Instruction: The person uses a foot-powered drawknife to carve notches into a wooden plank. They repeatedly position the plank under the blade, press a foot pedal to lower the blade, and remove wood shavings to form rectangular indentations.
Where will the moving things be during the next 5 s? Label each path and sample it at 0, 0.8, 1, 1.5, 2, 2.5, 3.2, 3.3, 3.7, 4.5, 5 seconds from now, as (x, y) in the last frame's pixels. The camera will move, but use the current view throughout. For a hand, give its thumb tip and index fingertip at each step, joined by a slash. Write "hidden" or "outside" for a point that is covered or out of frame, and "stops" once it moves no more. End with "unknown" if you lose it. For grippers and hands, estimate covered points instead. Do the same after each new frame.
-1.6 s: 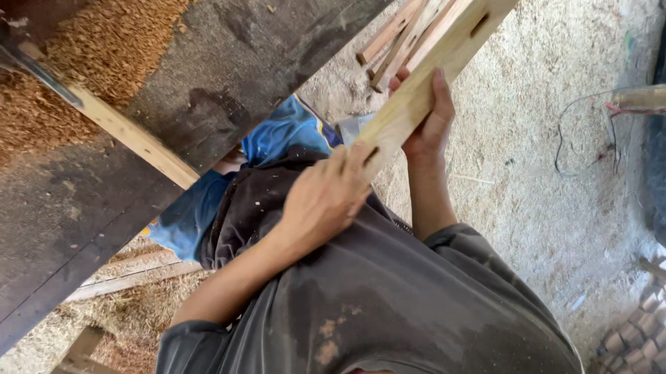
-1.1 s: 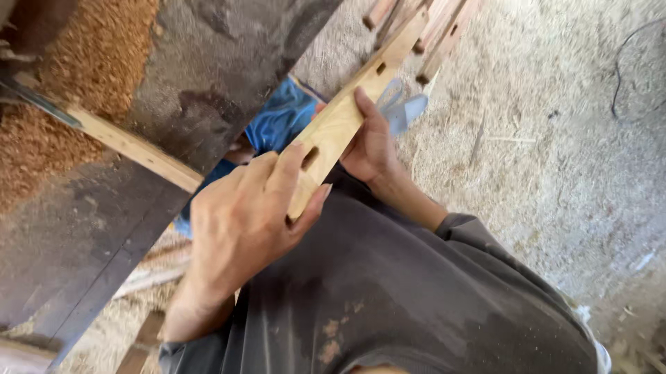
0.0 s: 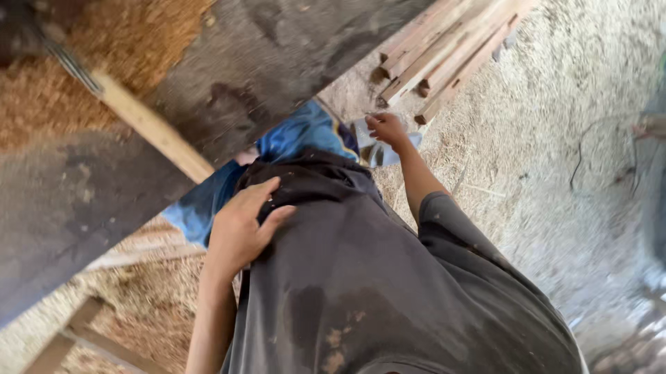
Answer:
wooden plank with pencil marks: hidden (172, 253) (172, 253) (83, 265) (72, 277) (65, 299) (110, 312) (96, 325) (38, 331) (33, 305) (71, 276)
left hand: (289, 208)/(273, 179) (197, 246)/(209, 242) (176, 262)/(181, 247) (195, 227)/(209, 237) (164, 244)/(180, 227) (165, 266)/(200, 250) (93, 327)/(66, 292) (87, 340)/(59, 305) (57, 344)/(46, 288) (41, 335)/(45, 279) (45, 328)/(48, 305)
right hand: (358, 106)/(359, 111) (288, 114)/(296, 110) (266, 117)/(274, 111) (229, 117)/(237, 101) (233, 192)/(225, 176) (185, 271)/(154, 247) (258, 235)/(197, 220) (265, 226)/(210, 214) (281, 202)/(238, 178) (311, 184)/(275, 151) (262, 184)/(246, 164)

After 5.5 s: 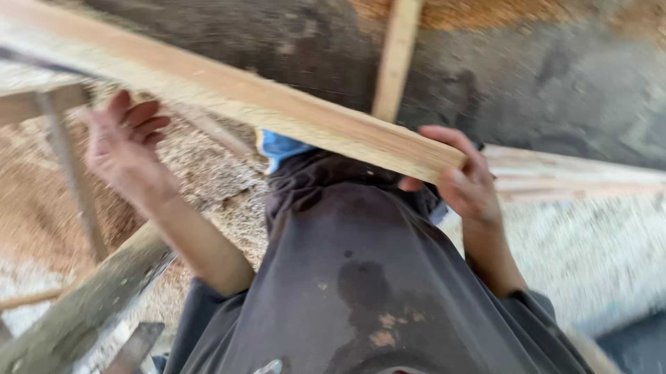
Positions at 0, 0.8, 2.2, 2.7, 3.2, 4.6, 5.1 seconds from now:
wooden plank with pencil marks: (161, 73) (163, 9) (152, 21) (175, 2) outside outside outside
left hand: (92, 116)/(127, 96) (387, 121)/(381, 40) (368, 93)/(334, 30) (335, 75)/(301, 27) (321, 48)/(287, 14) (316, 31)/(291, 1) (324, 11)/outside
right hand: (454, 175)/(426, 132) (495, 120)/(443, 112) (435, 106)/(466, 64) (399, 115)/(438, 69) (390, 103)/(428, 69) (399, 93)/(434, 59) (406, 77)/(441, 43)

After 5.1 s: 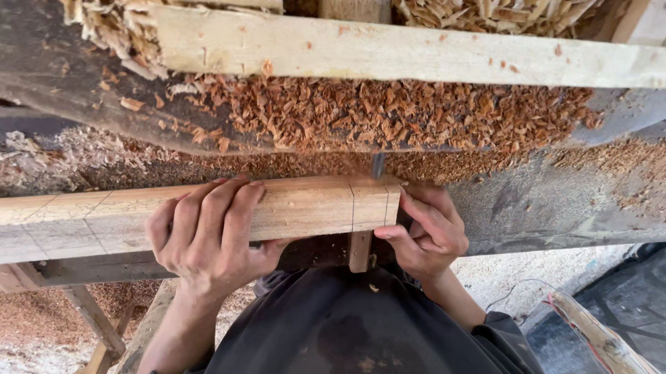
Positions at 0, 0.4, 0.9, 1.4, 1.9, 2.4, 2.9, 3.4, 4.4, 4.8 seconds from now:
wooden plank with pencil marks: (127, 221) (135, 245) (140, 233) (138, 230) (135, 227) (131, 232) (141, 234) (139, 230) (146, 228) (145, 228)
left hand: (288, 209)/(251, 183) (306, 236)/(263, 196) (293, 237)/(264, 207) (293, 236)/(264, 208) (292, 227)/(262, 202) (288, 220)/(258, 193) (299, 225)/(266, 199) (292, 221)/(264, 196) (301, 234)/(271, 203) (300, 231)/(271, 203)
right hand: (375, 229)/(403, 193) (373, 234)/(399, 200) (380, 251)/(403, 216) (383, 254)/(407, 216) (385, 246)/(408, 209) (381, 237)/(406, 201) (391, 238)/(410, 205) (392, 234)/(413, 200) (392, 246)/(412, 210) (393, 247)/(413, 212)

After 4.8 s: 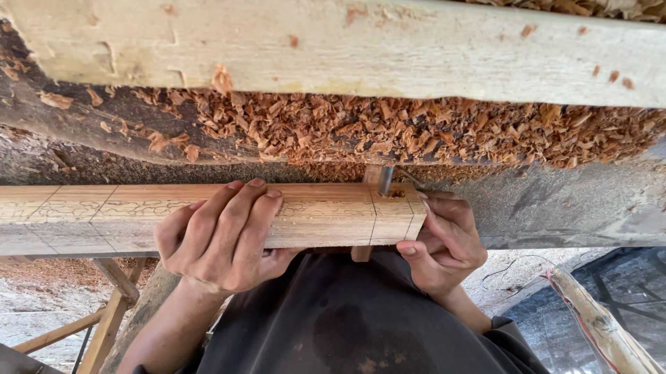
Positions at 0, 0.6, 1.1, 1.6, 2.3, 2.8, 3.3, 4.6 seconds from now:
wooden plank with pencil marks: (128, 219) (127, 214) (109, 207) (130, 226) (132, 229) (146, 234) (145, 233) (141, 227)
left hand: (299, 227)/(268, 193) (300, 223)/(268, 188) (286, 216)/(256, 170) (299, 219)/(267, 188) (296, 214)/(265, 186) (314, 229)/(278, 199) (312, 229)/(278, 200) (312, 224)/(277, 192)
right hand: (399, 245)/(425, 208) (400, 239)/(425, 203) (401, 223)/(425, 183) (410, 229)/(431, 195) (409, 217)/(433, 181) (414, 240)/(434, 204) (411, 242)/(432, 208) (418, 234)/(438, 200)

